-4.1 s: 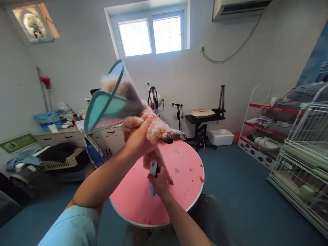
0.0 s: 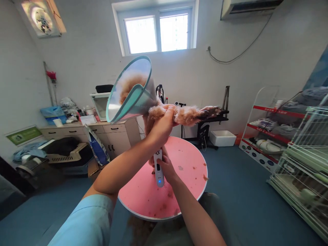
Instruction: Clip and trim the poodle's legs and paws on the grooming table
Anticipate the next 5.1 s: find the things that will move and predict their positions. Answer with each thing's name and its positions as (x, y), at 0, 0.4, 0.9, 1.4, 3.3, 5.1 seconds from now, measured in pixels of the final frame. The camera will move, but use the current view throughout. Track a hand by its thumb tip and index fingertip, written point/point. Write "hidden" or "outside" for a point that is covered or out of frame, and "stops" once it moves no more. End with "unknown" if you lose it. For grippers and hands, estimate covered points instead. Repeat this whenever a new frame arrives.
white electric clipper: (159, 168) (156, 170) (156, 171) (160, 163) (160, 161) (171, 166)
right hand: (157, 158)/(155, 155) (156, 162)/(154, 156) (155, 168)/(155, 161) (158, 165)/(158, 156) (161, 163)/(161, 159) (162, 162)/(161, 160)

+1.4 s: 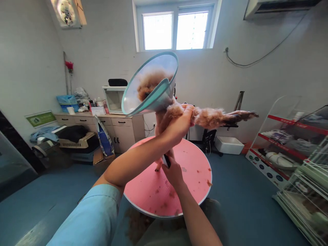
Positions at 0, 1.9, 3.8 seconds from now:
white electric clipper: (166, 161) (165, 159) (176, 166)

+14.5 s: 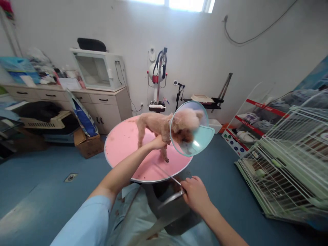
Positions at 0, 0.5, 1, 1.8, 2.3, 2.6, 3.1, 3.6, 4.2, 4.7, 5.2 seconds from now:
apricot poodle wearing a cone: hidden hidden (163, 125) (161, 120) (162, 120) (161, 120) (160, 120) stops
purple grooming comb: (168, 176) (171, 172) (162, 163) (163, 165) (163, 165) (163, 165) (163, 165) (163, 165) (163, 165) (163, 165) (165, 168)
curved steel scissors: (174, 197) (176, 188) (165, 169) (178, 164) (176, 168) (174, 166) (173, 171) (180, 167) (179, 166) (176, 171) (176, 176)
right hand: (185, 184)/(183, 185) (185, 182)/(184, 181) (169, 169)/(171, 169) (188, 166)/(176, 173) (182, 173)/(172, 174) (179, 171)/(171, 172) (178, 177)/(170, 176) (191, 170)/(179, 174) (188, 169)/(176, 172) (179, 180)/(172, 177) (174, 178)/(179, 177)

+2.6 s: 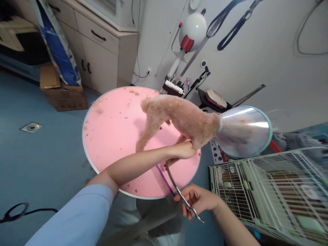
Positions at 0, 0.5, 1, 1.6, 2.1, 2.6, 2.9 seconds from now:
purple grooming comb: (165, 181) (165, 181) (165, 181) (165, 181) (165, 181) (165, 184) (171, 191)
curved steel scissors: (183, 199) (180, 204) (193, 203) (191, 200) (182, 204) (174, 198) (184, 217)
right hand: (194, 219)/(175, 202) (189, 226)/(172, 207) (212, 223)/(187, 211) (205, 218)/(182, 204) (189, 227)/(174, 208) (171, 200)/(177, 201) (179, 209)/(170, 205)

